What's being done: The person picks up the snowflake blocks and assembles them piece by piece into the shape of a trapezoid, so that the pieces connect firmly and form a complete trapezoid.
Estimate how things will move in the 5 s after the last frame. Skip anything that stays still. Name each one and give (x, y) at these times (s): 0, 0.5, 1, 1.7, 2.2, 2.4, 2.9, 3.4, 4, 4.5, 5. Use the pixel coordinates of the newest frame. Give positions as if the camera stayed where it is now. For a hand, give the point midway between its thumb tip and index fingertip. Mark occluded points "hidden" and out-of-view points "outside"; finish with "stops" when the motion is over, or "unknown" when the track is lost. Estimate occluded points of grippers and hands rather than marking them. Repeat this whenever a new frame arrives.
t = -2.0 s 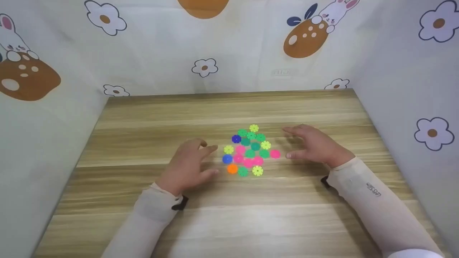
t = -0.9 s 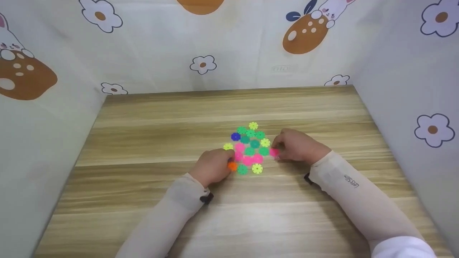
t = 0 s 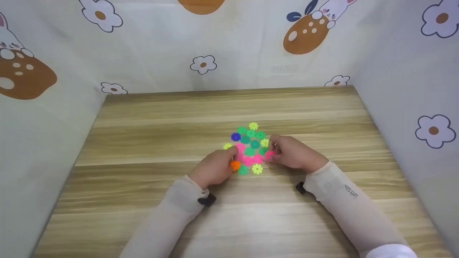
orange snowflake block: (235, 166) (240, 148) (244, 151) (244, 153) (245, 153) (243, 151) stops
pink snowflake block: (270, 155) (258, 146) (254, 149) (253, 154) (254, 154) (252, 151) stops
yellow snowflake block: (265, 143) (265, 143) (265, 143) (265, 143) (265, 143) (265, 143) (265, 143) (265, 143) (273, 152) (272, 152) (262, 148)
green snowflake block: (263, 151) (263, 151) (263, 151) (263, 151) (263, 151) (263, 151) (263, 151) (263, 151) (269, 161) stops
left hand: (232, 166) (235, 150) (238, 153) (238, 156) (240, 156) (238, 153) stops
right hand: (268, 157) (255, 148) (250, 152) (249, 157) (249, 158) (249, 155) (265, 147) (268, 151) (273, 155) (273, 153) (260, 149)

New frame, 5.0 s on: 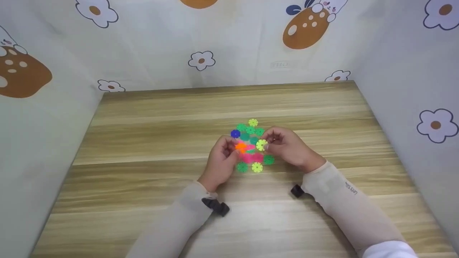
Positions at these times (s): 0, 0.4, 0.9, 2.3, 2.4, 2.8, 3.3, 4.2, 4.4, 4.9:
orange snowflake block: (241, 147) (243, 148) (244, 150) (233, 151) stops
pink snowflake block: (250, 147) (252, 149) (253, 151) (242, 151) stops
yellow snowflake block: (262, 145) (260, 147) (261, 149) (250, 148) stops
green snowflake block: (269, 160) (269, 160) (269, 160) (269, 160) (269, 160) (268, 160) (267, 155) (258, 145) stops
right hand: (260, 146) (259, 148) (259, 148) (262, 153) (264, 156) (268, 163) (266, 154) (256, 146) (256, 147) (255, 150)

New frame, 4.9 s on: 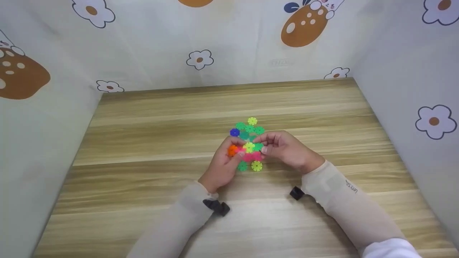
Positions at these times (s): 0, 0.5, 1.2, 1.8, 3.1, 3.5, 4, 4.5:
yellow snowflake block: (257, 166) (257, 166) (259, 168) (262, 171) (262, 142) stops
right hand: (255, 149) (254, 150) (259, 170) (265, 171) (262, 143) stops

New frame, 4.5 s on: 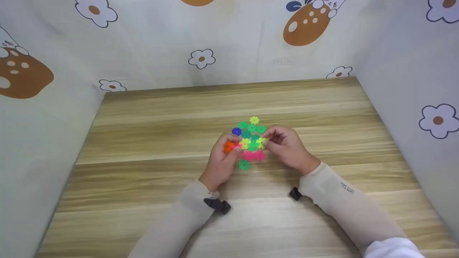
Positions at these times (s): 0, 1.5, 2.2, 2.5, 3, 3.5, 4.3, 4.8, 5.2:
orange snowflake block: (229, 147) (239, 135) (243, 138) (246, 141) (248, 144) (249, 146) (239, 138) stops
yellow snowflake block: (245, 143) (239, 153) (240, 155) (236, 153) (236, 155) (237, 156) hidden hidden hidden
yellow snowflake block: (261, 143) (235, 168) (234, 170) (235, 171) hidden hidden (233, 167) stops
pink snowflake block: (260, 155) (265, 158) (262, 150) (261, 140) (258, 143) (260, 143) (248, 133) stops
green snowflake block: (244, 165) (244, 165) (244, 165) (244, 165) (244, 165) (244, 165) (244, 165) (248, 164) (264, 166)
left hand: (238, 146) (236, 137) (241, 139) (244, 143) (247, 146) (249, 147) (238, 139) stops
right hand: (260, 143) (263, 162) (260, 151) (257, 141) (254, 144) (256, 144) (253, 148) (252, 169) (260, 166)

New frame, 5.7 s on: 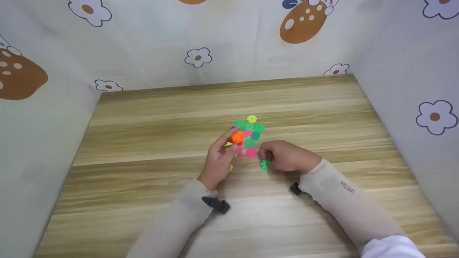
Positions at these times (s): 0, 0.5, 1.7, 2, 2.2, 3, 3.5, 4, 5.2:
pink snowflake block: (247, 133) (249, 135) (252, 141) (249, 138) (247, 135) (247, 136) (247, 137) (247, 136) (251, 139)
green snowflake block: (265, 165) (261, 137) (259, 138) (258, 134) (255, 132) (256, 133) (256, 133) (256, 133) (259, 134)
green snowflake block: (258, 128) (258, 128) (258, 128) (260, 131) (261, 133) (264, 140) (268, 152) (267, 153) (268, 132)
left hand: (236, 138) (238, 140) (243, 144) (240, 141) (236, 139) (237, 139) (237, 140) (236, 140) (242, 143)
right hand: (265, 166) (260, 138) (257, 139) (260, 134) (262, 133) (266, 142) (269, 154) (266, 152) (264, 130)

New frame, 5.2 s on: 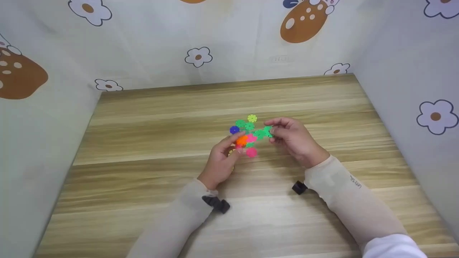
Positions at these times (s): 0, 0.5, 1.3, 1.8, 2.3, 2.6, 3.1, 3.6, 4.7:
pink snowflake block: (251, 152) (251, 152) (251, 152) (251, 152) (251, 152) (251, 152) (260, 157) (265, 156) (272, 127)
left hand: (243, 142) (238, 140) (242, 142) (243, 142) (238, 139) (236, 139) stops
right hand: (265, 130) (259, 133) (252, 142) (253, 142) (255, 134) (254, 153) (258, 161) (262, 155) (268, 126)

